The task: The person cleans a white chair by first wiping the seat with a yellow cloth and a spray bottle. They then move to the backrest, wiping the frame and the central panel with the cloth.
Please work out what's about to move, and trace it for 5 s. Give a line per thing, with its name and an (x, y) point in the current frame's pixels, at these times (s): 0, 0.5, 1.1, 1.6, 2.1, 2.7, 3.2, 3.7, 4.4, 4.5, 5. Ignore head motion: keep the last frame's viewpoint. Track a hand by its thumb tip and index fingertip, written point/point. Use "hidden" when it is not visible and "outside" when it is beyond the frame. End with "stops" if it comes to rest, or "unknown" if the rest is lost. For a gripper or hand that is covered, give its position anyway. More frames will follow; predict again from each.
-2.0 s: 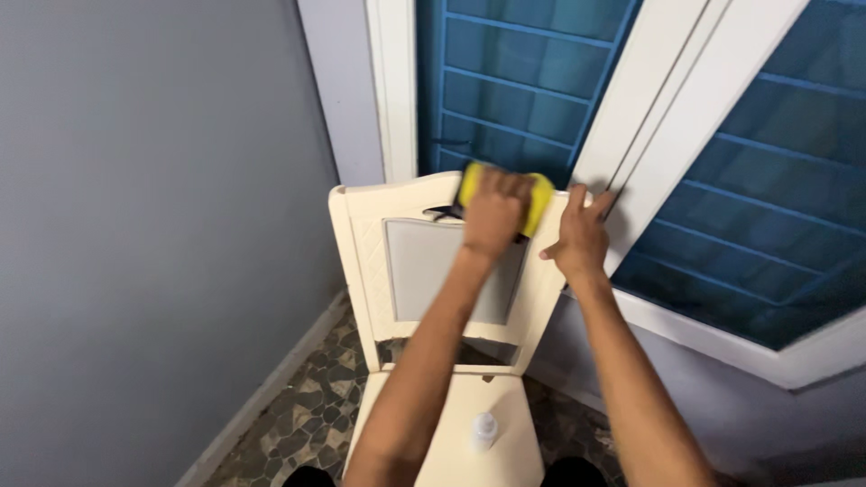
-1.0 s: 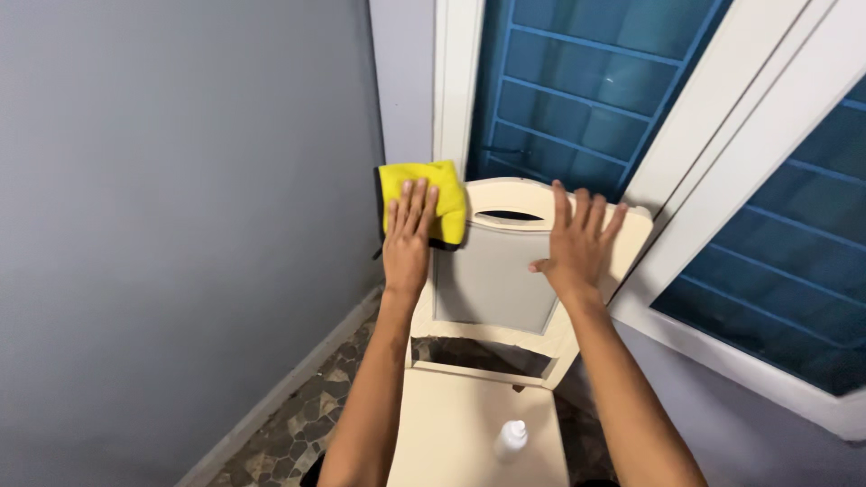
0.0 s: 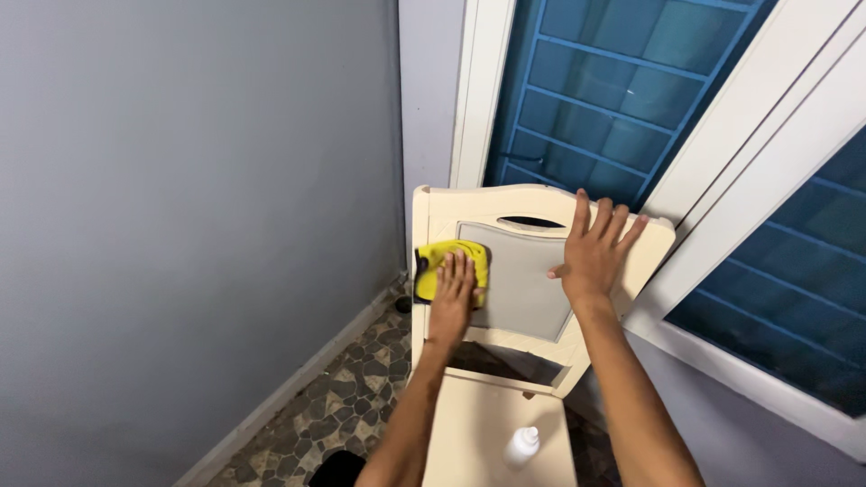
yellow cloth with black trim: (452, 272) (418, 252) (481, 212) (459, 252) (426, 254) (428, 227) (443, 240) (421, 284) (433, 228) (418, 249) (436, 232)
left hand: (462, 282)/(469, 253) (444, 271)/(436, 238) (494, 249)/(511, 211) (469, 260)/(481, 236) (433, 263)/(442, 245) (441, 234)/(447, 213) (451, 245)/(458, 224) (431, 294)/(437, 273) (441, 236)/(447, 218) (433, 256)/(431, 239) (447, 238)/(453, 219)

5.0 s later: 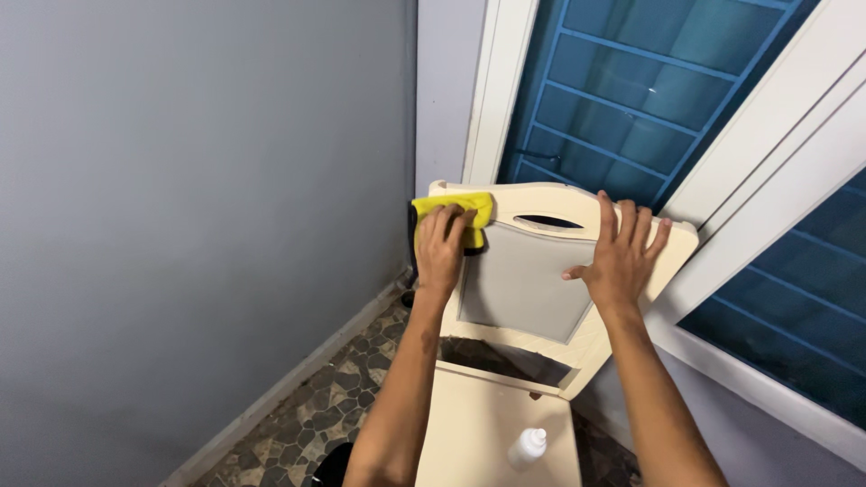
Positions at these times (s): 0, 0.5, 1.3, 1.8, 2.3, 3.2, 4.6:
yellow cloth with black trim: (451, 223) (435, 254) (432, 276) (446, 215) (436, 259) (436, 244) (441, 197)
left hand: (462, 230)/(469, 210) (450, 272)/(454, 242) (439, 301)/(445, 263) (459, 240)/(475, 213) (442, 281)/(454, 251) (443, 273)/(454, 243) (451, 227)/(469, 190)
right hand: (561, 280)/(606, 194) (547, 282)/(558, 224) stops

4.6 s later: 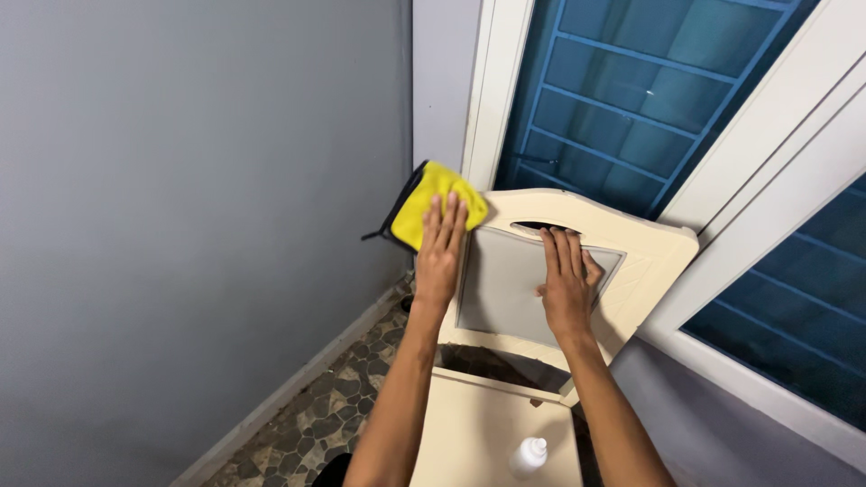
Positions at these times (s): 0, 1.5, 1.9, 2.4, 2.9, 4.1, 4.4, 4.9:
yellow cloth with black trim: (434, 208) (454, 283) (428, 312) (442, 249) (438, 326) (450, 277) (445, 351) (443, 230)
left hand: (446, 238)/(462, 200) (439, 312)/(473, 280) (434, 334)/(447, 303) (458, 272)/(468, 240) (450, 350)/(455, 316) (455, 307)/(465, 272) (440, 385)/(455, 345) (463, 255)/(459, 224)

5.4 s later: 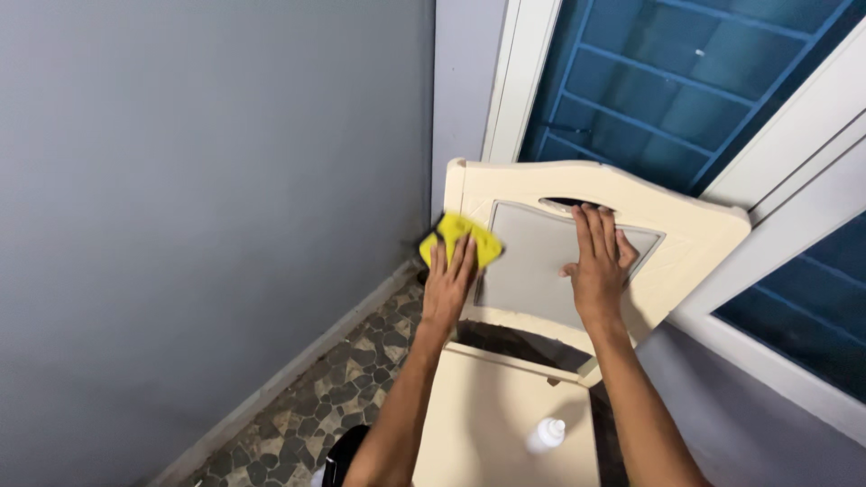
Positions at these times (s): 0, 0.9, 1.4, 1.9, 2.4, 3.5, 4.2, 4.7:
yellow cloth with black trim: (460, 243) (553, 180) (667, 211) (627, 200) (619, 200) (698, 224) (698, 218) (593, 183)
left hand: (470, 271)/(471, 236) (490, 150)/(476, 159) (510, 157)/(486, 172) (553, 155)/(525, 170) (547, 151)/(516, 169) (532, 226)/(522, 167) (514, 226)/(532, 151) (513, 223)/(526, 152)
right hand: (561, 268)/(578, 212) (512, 159)/(540, 132) (623, 210)/(647, 175) (599, 193)/(619, 179) (564, 209)/(599, 165) (660, 217)/(681, 192) (677, 222)/(662, 180) (577, 188)/(559, 143)

